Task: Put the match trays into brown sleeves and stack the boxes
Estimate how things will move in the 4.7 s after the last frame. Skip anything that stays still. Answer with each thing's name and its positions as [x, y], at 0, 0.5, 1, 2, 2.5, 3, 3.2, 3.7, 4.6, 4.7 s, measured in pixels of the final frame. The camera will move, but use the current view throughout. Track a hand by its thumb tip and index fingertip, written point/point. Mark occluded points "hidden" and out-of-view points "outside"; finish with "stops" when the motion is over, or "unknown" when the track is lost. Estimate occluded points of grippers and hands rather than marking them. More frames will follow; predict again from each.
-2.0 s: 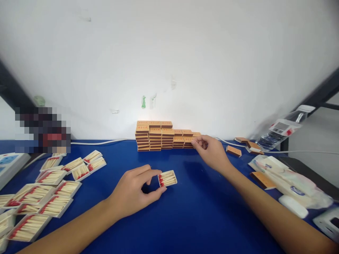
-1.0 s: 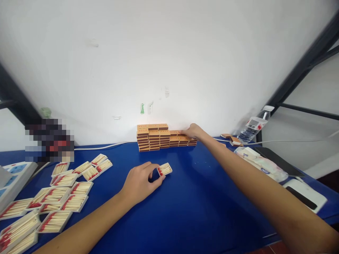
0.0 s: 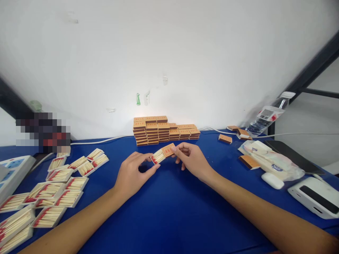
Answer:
brown matchbox sleeve: [168, 150] [170, 150] [157, 165] [153, 124] stops
left hand: [157, 165]/[156, 157] [160, 167]/[157, 157] [163, 175]/[156, 156] [146, 152]/[139, 137] [133, 131]/[129, 128] [135, 124]/[133, 120] [142, 141]/[130, 130] [157, 175]/[167, 172] [127, 151]/[120, 152] [111, 145]/[101, 147]
right hand: [171, 148]/[174, 154] [171, 150]/[168, 143] [164, 166]/[158, 149] [156, 126]/[156, 120] [176, 122]/[175, 117] [173, 126]/[168, 121] [188, 131]/[186, 130] [201, 129]/[203, 136] [197, 129]/[199, 137] [201, 126]/[203, 136]

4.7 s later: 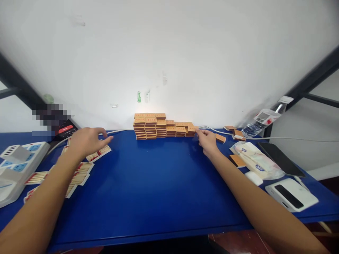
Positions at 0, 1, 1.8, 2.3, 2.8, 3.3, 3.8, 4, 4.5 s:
white tray of matches: [104, 150] hidden [153, 164] [172, 158] [167, 154] [166, 152] stops
brown matchbox sleeve: hidden [161, 163] [165, 162] [158, 159] [156, 157] [154, 156] stops
right hand: [196, 125]/[198, 133] [166, 154]/[173, 160] [157, 169]/[155, 160] [177, 161]/[172, 153] [171, 158]/[168, 150] [169, 154]/[168, 148] stops

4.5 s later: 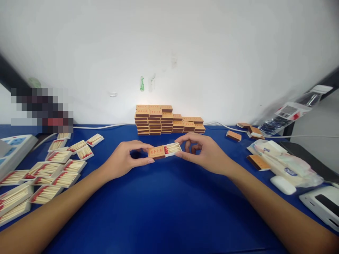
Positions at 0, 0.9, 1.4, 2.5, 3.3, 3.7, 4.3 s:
white tray of matches: [173, 149] [171, 145] [167, 138] hidden hidden hidden hidden
brown matchbox sleeve: [157, 152] [157, 149] [155, 142] [164, 140] [167, 113] stops
left hand: [154, 161]/[156, 150] [155, 157]/[155, 147] [153, 152]/[150, 138] [154, 156]/[151, 136] [148, 148]/[147, 129] [147, 152]/[150, 151] [121, 139]/[115, 140]
right hand: [176, 154]/[176, 145] [176, 149]/[175, 139] [177, 149]/[184, 125] [170, 143]/[170, 131] [175, 115]/[179, 110] [202, 118]/[206, 124] [199, 116]/[206, 122]

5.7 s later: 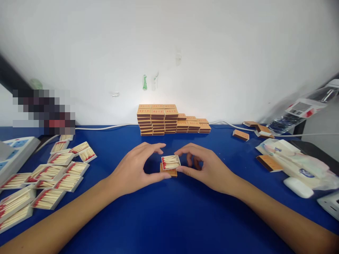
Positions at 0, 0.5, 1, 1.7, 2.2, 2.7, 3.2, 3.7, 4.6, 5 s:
white tray of matches: [171, 162] [180, 151] [183, 156] [183, 153] [185, 149] [180, 154] [183, 161] [183, 160] [186, 161] [180, 146]
brown matchbox sleeve: [168, 171] [163, 154] [164, 158] [164, 156] [168, 154] [164, 155] [169, 162] [168, 161] [170, 161] [166, 151]
left hand: [167, 175]/[166, 148] [160, 162]/[157, 154] [159, 167]/[159, 154] [160, 167]/[158, 155] [161, 161]/[162, 155] [164, 165]/[165, 153] [166, 172]/[167, 156] [166, 170]/[166, 156] [167, 171]/[168, 154] [165, 162]/[162, 147]
right hand: [177, 168]/[175, 158] [186, 155]/[185, 148] [188, 158]/[183, 149] [188, 157]/[187, 147] [189, 154]/[190, 145] [185, 159]/[185, 149] [185, 163]/[183, 162] [190, 158]/[189, 162] [190, 157]/[185, 157] [196, 156]/[189, 135]

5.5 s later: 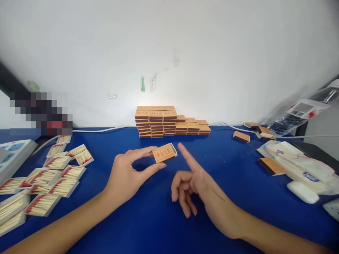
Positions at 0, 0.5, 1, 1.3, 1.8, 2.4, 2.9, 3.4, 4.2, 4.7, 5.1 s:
brown matchbox sleeve: [164, 153] [166, 155] [166, 128] [174, 96] [141, 106] stops
bunch of brown matchbox sleeves: [187, 128] [187, 128] [187, 128] [187, 128] [187, 128] [187, 128] [187, 128] [184, 127] [181, 130] [195, 141] [207, 152]
left hand: [164, 163]/[159, 150] [164, 166]/[161, 151] [154, 155]/[151, 144] [152, 158]/[152, 153] [153, 160]/[152, 155] [154, 161]/[152, 156] [153, 161]/[152, 156] [154, 162]/[152, 157] [154, 163]/[152, 160] [155, 164]/[152, 162] [148, 157]/[146, 156]
right hand: [195, 165]/[180, 143] [190, 165]/[180, 139] [171, 134]/[169, 121] [173, 100]/[176, 95] [143, 106]/[145, 107] [201, 129]/[202, 119] [198, 135]/[197, 123] [180, 133]/[175, 116] [179, 142]/[178, 128] unknown

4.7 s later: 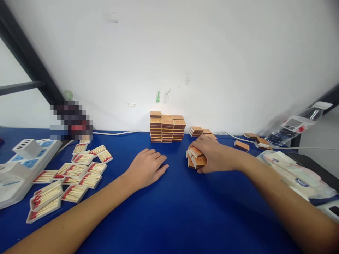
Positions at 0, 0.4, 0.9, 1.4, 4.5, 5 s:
bunch of brown matchbox sleeves: [201, 148] [212, 158] [220, 156] stops
left hand: [168, 165]/[164, 163] [161, 158]/[159, 157] [164, 142]/[153, 136] [163, 140]/[153, 129] [153, 115]/[163, 117] [154, 117]/[165, 119]

